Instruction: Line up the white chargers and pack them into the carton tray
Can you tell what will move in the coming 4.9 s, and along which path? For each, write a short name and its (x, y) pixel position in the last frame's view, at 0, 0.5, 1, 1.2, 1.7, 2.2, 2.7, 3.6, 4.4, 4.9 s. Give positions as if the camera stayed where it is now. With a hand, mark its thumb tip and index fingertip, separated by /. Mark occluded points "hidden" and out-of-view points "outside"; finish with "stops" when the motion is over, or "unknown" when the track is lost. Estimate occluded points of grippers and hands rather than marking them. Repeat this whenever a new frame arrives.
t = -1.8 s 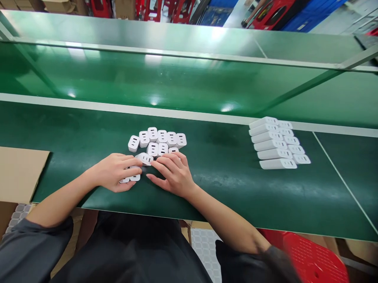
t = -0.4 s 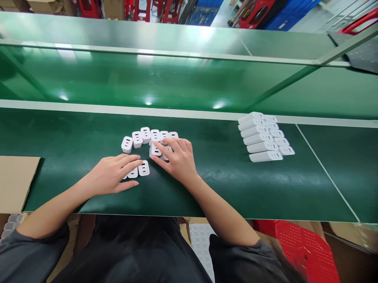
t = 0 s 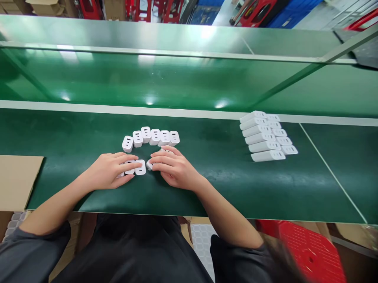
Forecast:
white three-port charger shell: (120, 177) (120, 177) (122, 173) (120, 171) (117, 167) (113, 164) (105, 169) (106, 171) (108, 172) (112, 167)
white three-port charger shell: (129, 167) (129, 168) (129, 169) (128, 169) (128, 169) (119, 169) stops
white three-port charger shell: (140, 167) (140, 166) (139, 168) (139, 168) (139, 168) (129, 168) stops
white three-port charger shell: (151, 164) (150, 166) (150, 167) (149, 168) (150, 168) (140, 169) stops
white three-port charger shell: (161, 150) (166, 154) (160, 167) (159, 169) (160, 169) (150, 167) stops
left hand: (132, 173)/(142, 166) (132, 175)/(140, 166) (134, 177)/(141, 161) (133, 176)/(140, 161) (134, 175)/(141, 161) (130, 172)/(137, 154) (116, 161)/(120, 156) (114, 166)/(123, 157) (120, 168)/(126, 164) (129, 172)/(135, 164)
right hand: (161, 165)/(152, 171) (168, 159)/(160, 149) (157, 176)/(149, 160) (156, 176)/(149, 161) (156, 175)/(149, 160) (151, 180)/(145, 157) (148, 177)/(141, 157) (148, 175)/(141, 159) (148, 176)/(140, 158) (148, 177)/(144, 158)

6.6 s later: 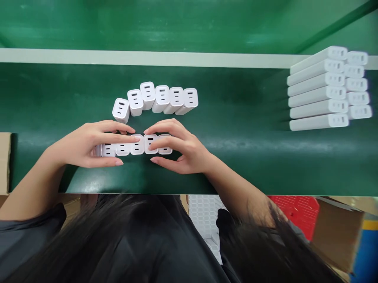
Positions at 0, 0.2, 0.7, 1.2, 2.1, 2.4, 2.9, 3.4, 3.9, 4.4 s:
white three-port charger shell: (151, 144) (151, 142) (273, 96) (306, 150) stops
white three-port charger shell: (121, 110) (121, 110) (121, 110) (121, 110) (117, 112) (118, 113) (116, 115) stops
white three-port charger shell: (135, 101) (135, 101) (135, 101) (135, 101) (130, 111) (131, 112) (131, 114) stops
white three-port charger shell: (148, 94) (148, 94) (148, 94) (148, 94) (143, 108) (146, 105) (144, 113) stops
white three-port charger shell: (162, 97) (162, 97) (162, 97) (162, 97) (161, 101) (161, 102) (158, 113) stops
white three-port charger shell: (175, 98) (175, 98) (175, 98) (175, 98) hidden hidden (170, 109) stops
white three-port charger shell: (190, 100) (190, 100) (190, 100) (190, 100) (187, 97) (184, 104) (181, 113) (188, 130) (186, 111) (183, 114)
left hand: (120, 161)/(139, 141) (119, 159)/(136, 139) (119, 157)/(134, 133) (117, 152)/(126, 133) (122, 124)/(126, 97) (126, 124)/(127, 92) (128, 123)/(127, 101) stops
right hand: (155, 155)/(152, 152) (156, 157)/(152, 143) (216, 157)/(253, 87) unknown

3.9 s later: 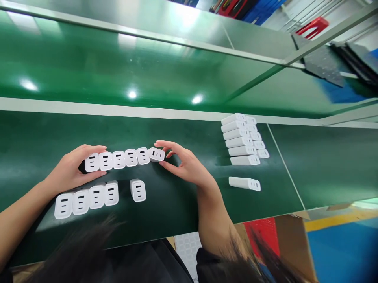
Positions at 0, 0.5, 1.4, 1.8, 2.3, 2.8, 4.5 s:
white three-port charger shell: (106, 161) (105, 162) (102, 168) (105, 168) (106, 167) (108, 167) (105, 162)
white three-port charger shell: (119, 160) (119, 160) (118, 165) (119, 165) (120, 167) (124, 168) (246, 184)
white three-port charger shell: (142, 156) (142, 156) (143, 164) stops
white three-port charger shell: (157, 155) (154, 158) (154, 165) stops
right hand: (162, 161)/(154, 144) (150, 168)/(147, 143) (146, 171)/(142, 156) (150, 177)/(147, 148) (150, 168)/(146, 149) (148, 167)/(145, 148) unknown

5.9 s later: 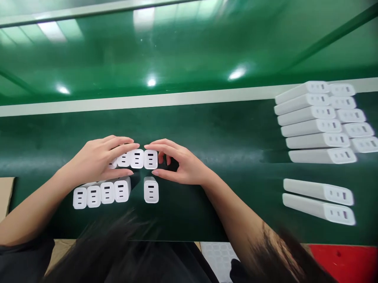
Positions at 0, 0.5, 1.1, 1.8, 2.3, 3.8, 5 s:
white three-port charger shell: (113, 163) hidden hidden hidden hidden (94, 169) hidden
white three-port charger shell: (123, 159) (113, 163) (114, 164) (114, 164) (114, 163) (105, 163) (96, 159)
white three-port charger shell: (123, 159) (125, 161) (125, 161) (125, 161) (125, 160) (118, 163) (110, 165)
white three-port charger shell: (137, 159) (138, 159) (138, 159) (136, 160) (133, 161) (105, 212) (105, 212)
white three-port charger shell: (151, 159) (151, 161) (152, 161) (152, 160) (151, 159) (145, 158) (142, 157)
left hand: (131, 170)/(136, 147) (131, 168)/(137, 151) (131, 167)/(137, 151) (131, 167)/(136, 151) (131, 168)/(136, 150) (115, 172)/(120, 141) (109, 172)/(107, 135)
right hand: (154, 173)/(145, 150) (152, 169)/(143, 151) (150, 173)/(143, 150) (150, 168)/(148, 166) (148, 170)/(141, 151) (143, 165)/(139, 148) (141, 166)/(137, 146)

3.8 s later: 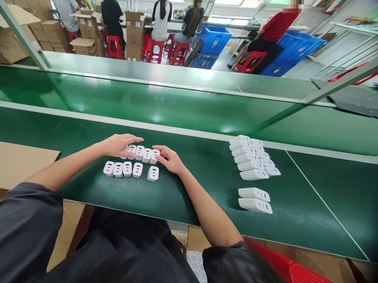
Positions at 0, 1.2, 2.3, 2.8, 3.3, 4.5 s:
white three-port charger shell: (124, 153) hidden hidden hidden (82, 156) hidden
white three-port charger shell: (132, 151) (125, 149) hidden hidden (80, 146) hidden
white three-port charger shell: (139, 153) (133, 154) (131, 152) (130, 151) (76, 135) hidden
white three-port charger shell: (147, 155) (147, 155) (136, 155) (134, 153) (50, 125) hidden
left hand: (138, 156)/(143, 141) (131, 158)/(135, 137) (132, 159)/(136, 144) (136, 158)/(137, 145) (53, 122)/(83, 127) outside
right hand: (155, 156)/(152, 149) (154, 156)/(153, 146) (140, 159)/(135, 144) (138, 157)/(132, 133) (87, 149)/(74, 124) outside

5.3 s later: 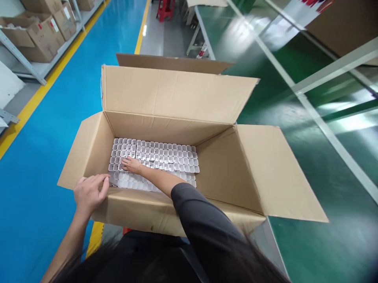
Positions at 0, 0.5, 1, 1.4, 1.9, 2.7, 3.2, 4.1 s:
white three-port charger shell: outside outside outside hidden hidden (227, 269) (174, 179) (112, 182)
white three-port charger shell: outside outside outside hidden hidden (237, 257) (170, 172) (113, 175)
white three-port charger shell: outside outside outside outside outside (252, 249) (166, 165) hidden
white three-port charger shell: outside outside outside outside outside (265, 236) (162, 158) hidden
right hand: (128, 174)/(124, 170) (154, 171)/(141, 163) unknown

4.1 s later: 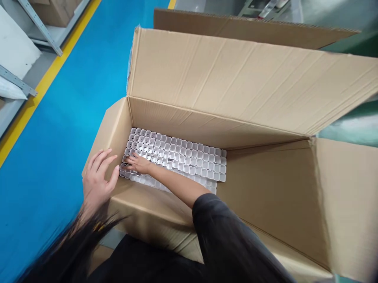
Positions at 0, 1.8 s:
left hand: (116, 166)/(117, 157) outside

